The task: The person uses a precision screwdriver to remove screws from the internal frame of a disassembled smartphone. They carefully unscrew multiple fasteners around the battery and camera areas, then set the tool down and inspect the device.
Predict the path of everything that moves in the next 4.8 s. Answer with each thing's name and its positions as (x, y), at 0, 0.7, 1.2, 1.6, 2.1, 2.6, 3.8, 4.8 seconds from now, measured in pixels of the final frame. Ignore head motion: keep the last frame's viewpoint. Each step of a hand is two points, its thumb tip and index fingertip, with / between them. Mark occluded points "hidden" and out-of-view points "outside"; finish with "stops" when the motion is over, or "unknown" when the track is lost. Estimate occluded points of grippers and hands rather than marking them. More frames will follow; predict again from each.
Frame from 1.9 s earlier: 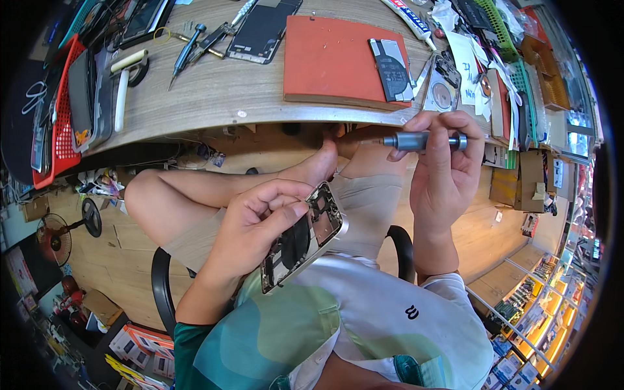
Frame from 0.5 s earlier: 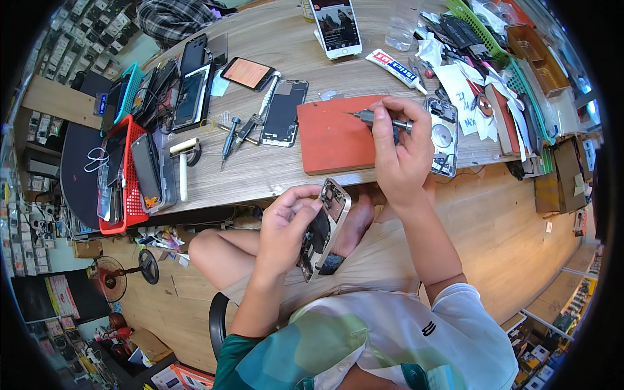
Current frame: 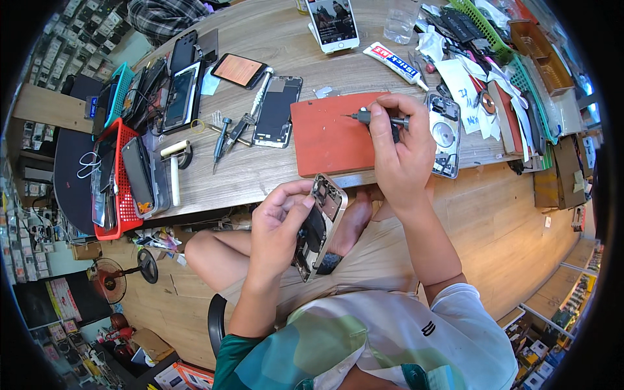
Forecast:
opened smartphone chassis with black disc: (320, 227) (316, 214) (318, 208) stops
gray precision screwdriver: (378, 119) (385, 117) (378, 120) (370, 120) (368, 121) (367, 123) (375, 123) (363, 178)
left hand: (308, 199)/(312, 184) (300, 188)/(300, 167) (301, 182)/(301, 162) (302, 182)/(303, 162) (302, 181)/(304, 162) (304, 181)/(305, 160) stops
right hand: (377, 112)/(384, 101) (384, 109)/(391, 98) (376, 115)/(384, 101) (370, 115)/(376, 104) (367, 115)/(373, 103) (368, 118)/(372, 107) (373, 117)/(380, 104) (356, 176)/(367, 162)

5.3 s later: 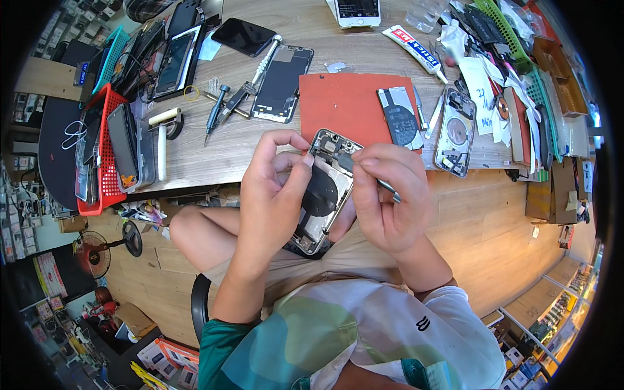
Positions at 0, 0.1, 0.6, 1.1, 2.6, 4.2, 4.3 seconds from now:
gray precision screwdriver: (367, 174) (364, 173) (360, 173) (357, 171) (350, 163) (353, 172) (353, 171)
right hand: (352, 173)/(368, 157) (352, 173)/(366, 157) (347, 172)/(360, 156) (345, 170)/(356, 154) stops

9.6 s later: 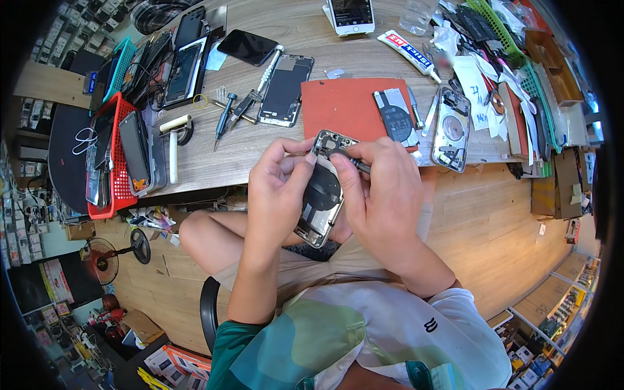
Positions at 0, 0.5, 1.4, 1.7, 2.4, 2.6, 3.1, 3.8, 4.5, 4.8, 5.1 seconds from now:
opened smartphone chassis with black disc: (323, 189) (330, 185) (317, 193) (313, 196) (321, 205) (321, 206) (322, 206) (304, 207) stops
gray precision screwdriver: (356, 163) (440, 178) (394, 232) (396, 232) (384, 240) (387, 233) (384, 228) (366, 221) (357, 226) (355, 228) (359, 221)
left hand: (313, 156)/(315, 146) (314, 155)/(314, 139) (285, 175)/(297, 156) (278, 190)/(290, 161) (299, 221)/(295, 170) (310, 221)/(298, 171) (314, 217)/(295, 173) (312, 230)/(267, 204) (313, 231)/(269, 211) stops
right hand: (340, 165)/(354, 152) (454, 176)/(462, 165) (355, 245)/(366, 207) (357, 241)/(375, 203) (356, 227)/(352, 211) (361, 223)/(359, 205) (358, 221)/(358, 202) (332, 215)/(338, 198) (327, 221)/(330, 196) stops

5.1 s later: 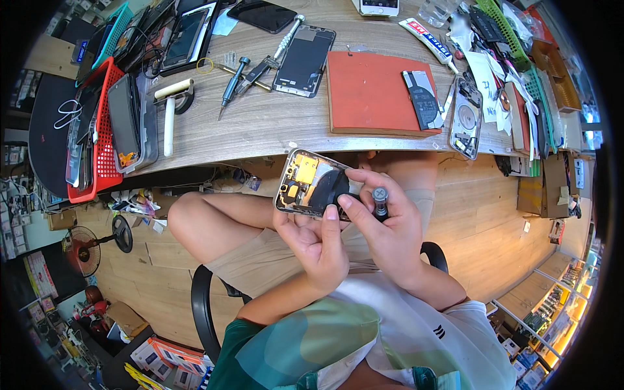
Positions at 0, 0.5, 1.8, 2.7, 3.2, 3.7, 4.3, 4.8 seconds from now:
gray precision screwdriver: (380, 202) (382, 193) (370, 195) (371, 186) (370, 188) (362, 201) (369, 189) (375, 190)
right hand: (345, 203)/(351, 176) (347, 196)/(353, 177) (356, 187)/(357, 177) (351, 181)/(356, 172) (351, 186)/(359, 174) (350, 197)/(359, 184) (353, 196)/(359, 171) (355, 189)/(358, 169)

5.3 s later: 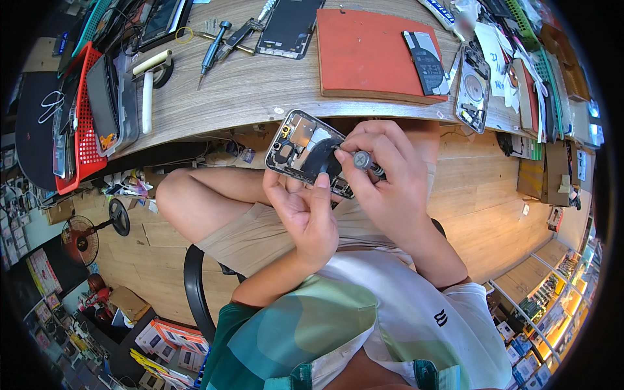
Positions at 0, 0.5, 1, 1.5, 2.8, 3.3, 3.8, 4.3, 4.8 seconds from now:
opened smartphone chassis with black disc: (316, 156) (316, 155) (316, 154) (318, 155) (322, 158) (325, 159) stops
gray precision screwdriver: (369, 164) (363, 165) (376, 162) (375, 156) (375, 167) (387, 160) stops
left hand: (323, 180)/(277, 151) (324, 181)/(277, 151) (323, 178)/(278, 148) (320, 175)/(284, 147) (313, 166)/(294, 149) (316, 167)/(296, 148) (324, 170)/(297, 139) (329, 172)/(300, 139) (329, 173)/(295, 142)
right hand: (350, 160)/(353, 147) (349, 164)/(352, 140) (350, 158)/(357, 136) (352, 154)/(358, 132) (353, 159)/(363, 131) (350, 164)/(363, 135) (351, 164)/(363, 137) (350, 172)/(363, 150) (351, 168)/(362, 143)

